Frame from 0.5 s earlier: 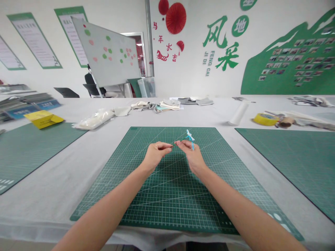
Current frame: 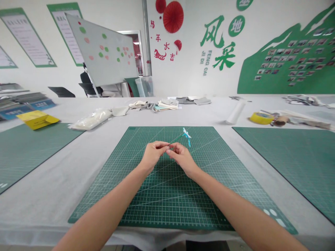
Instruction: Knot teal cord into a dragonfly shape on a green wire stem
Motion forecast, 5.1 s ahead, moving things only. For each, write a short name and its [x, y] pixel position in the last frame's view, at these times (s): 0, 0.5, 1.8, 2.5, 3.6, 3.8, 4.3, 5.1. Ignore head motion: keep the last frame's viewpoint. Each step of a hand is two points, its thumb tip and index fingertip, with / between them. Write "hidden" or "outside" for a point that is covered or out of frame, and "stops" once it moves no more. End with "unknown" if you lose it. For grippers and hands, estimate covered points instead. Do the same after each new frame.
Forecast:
teal cord dragonfly on green wire stem: [186, 136] [185, 135] [181, 140] [202, 171] [185, 140] [188, 164] [200, 178] [181, 130]
left hand: [170, 147]/[170, 146] [170, 147]/[170, 145] [162, 146]/[164, 147] [177, 160]/[178, 162] [164, 145]/[166, 146] [170, 151]/[171, 154] [177, 162]/[177, 165] [164, 142]/[162, 142]
right hand: [168, 150]/[168, 149] [171, 149]/[170, 153] [173, 152]/[174, 156] [185, 140]/[185, 142] [171, 158]/[170, 163] [175, 151]/[173, 156] [183, 142]/[183, 144] [173, 155]/[172, 158]

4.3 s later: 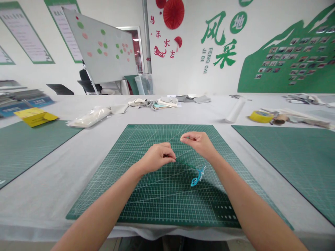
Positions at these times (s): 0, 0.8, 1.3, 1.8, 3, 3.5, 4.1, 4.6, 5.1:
teal cord dragonfly on green wire stem: [198, 176] [180, 128] [184, 139] [198, 172] [182, 131] [185, 138] [197, 172] [194, 140] [185, 131]
left hand: [176, 160]/[176, 163] [163, 139]/[161, 139] [163, 145]/[164, 145] [174, 157]/[175, 161] [164, 141]/[163, 142] [164, 145]/[165, 146] [173, 157]/[175, 161] [170, 146]/[168, 146] [165, 141]/[164, 141]
right hand: [182, 139]/[182, 142] [171, 152]/[171, 156] [170, 152]/[169, 156] [180, 139]/[180, 142] [171, 155]/[171, 159] [170, 153]/[170, 156] [180, 140]/[179, 143] [175, 145]/[176, 147] [172, 153]/[172, 156]

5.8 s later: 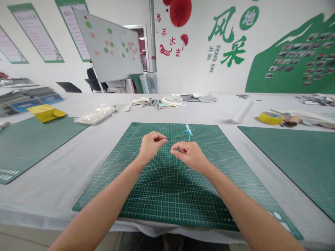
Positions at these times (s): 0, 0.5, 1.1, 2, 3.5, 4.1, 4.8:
teal cord dragonfly on green wire stem: [187, 132] [190, 161] [200, 151] [191, 133] [188, 129] [192, 136] [193, 136]
left hand: [167, 140]/[166, 140] [170, 148]/[172, 151] [175, 148]/[173, 148] [170, 142]/[170, 141] [168, 139]/[168, 138] [170, 143]/[172, 143] [175, 148]/[174, 146]
right hand: [172, 151]/[173, 155] [181, 142]/[178, 144] [181, 142]/[182, 144] [174, 150]/[173, 153] [193, 142]/[191, 145] [174, 143]/[173, 140] [175, 141]/[175, 144]

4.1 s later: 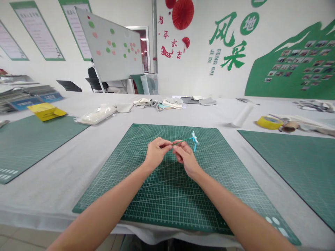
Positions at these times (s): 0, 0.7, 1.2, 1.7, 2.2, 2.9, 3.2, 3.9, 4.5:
teal cord dragonfly on green wire stem: [193, 139] [194, 139] [196, 136] [192, 133] [190, 133] [189, 162] [193, 172] [198, 148] [193, 137]
left hand: [171, 146]/[173, 146] [176, 151]/[175, 149] [172, 144]/[176, 148] [173, 145]/[174, 149] [172, 144]/[172, 148] [172, 154]/[175, 160] [172, 163]/[175, 170] [172, 149]/[174, 154] [170, 144]/[172, 148]
right hand: [175, 146]/[174, 143] [176, 144]/[176, 147] [178, 143]/[178, 146] [178, 145]/[177, 146] [177, 147]/[175, 148] [183, 146]/[178, 147] [181, 145]/[181, 147] [178, 150]/[179, 150] [178, 152]/[178, 153]

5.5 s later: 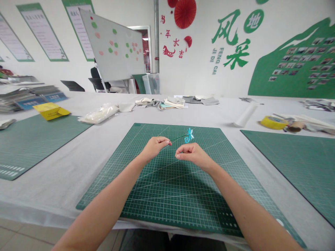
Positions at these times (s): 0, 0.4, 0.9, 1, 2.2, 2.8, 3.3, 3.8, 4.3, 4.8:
teal cord dragonfly on green wire stem: [188, 136] [191, 155] [204, 175] [206, 167] [188, 128] [187, 129] [190, 134] [186, 150] [193, 164] [202, 156]
left hand: [170, 142]/[172, 146] [173, 152]/[176, 157] [176, 163]/[179, 170] [177, 159]/[179, 166] [168, 137]/[171, 142] [168, 137]/[170, 141] [170, 143]/[172, 147] [170, 147]/[173, 153] [172, 158]/[174, 164] [174, 152]/[176, 159]
right hand: [176, 156]/[177, 158] [185, 145]/[183, 147] [186, 143]/[186, 145] [186, 143]/[186, 145] [181, 149]/[181, 151] [181, 150]/[181, 152] [184, 145]/[184, 147] stops

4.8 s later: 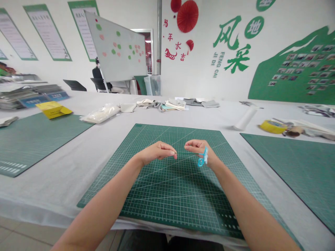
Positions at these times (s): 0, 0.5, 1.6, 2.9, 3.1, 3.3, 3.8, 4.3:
teal cord dragonfly on green wire stem: [203, 157] [191, 132] [189, 144] [193, 132] [189, 132] [188, 131] [188, 136] [191, 156]
left hand: [175, 153]/[177, 160] [170, 140]/[172, 145] [172, 147]/[174, 152] [171, 141]/[173, 145] [170, 139]/[172, 143] [170, 139]/[171, 142] [169, 143]/[172, 146] [173, 152]/[176, 157]

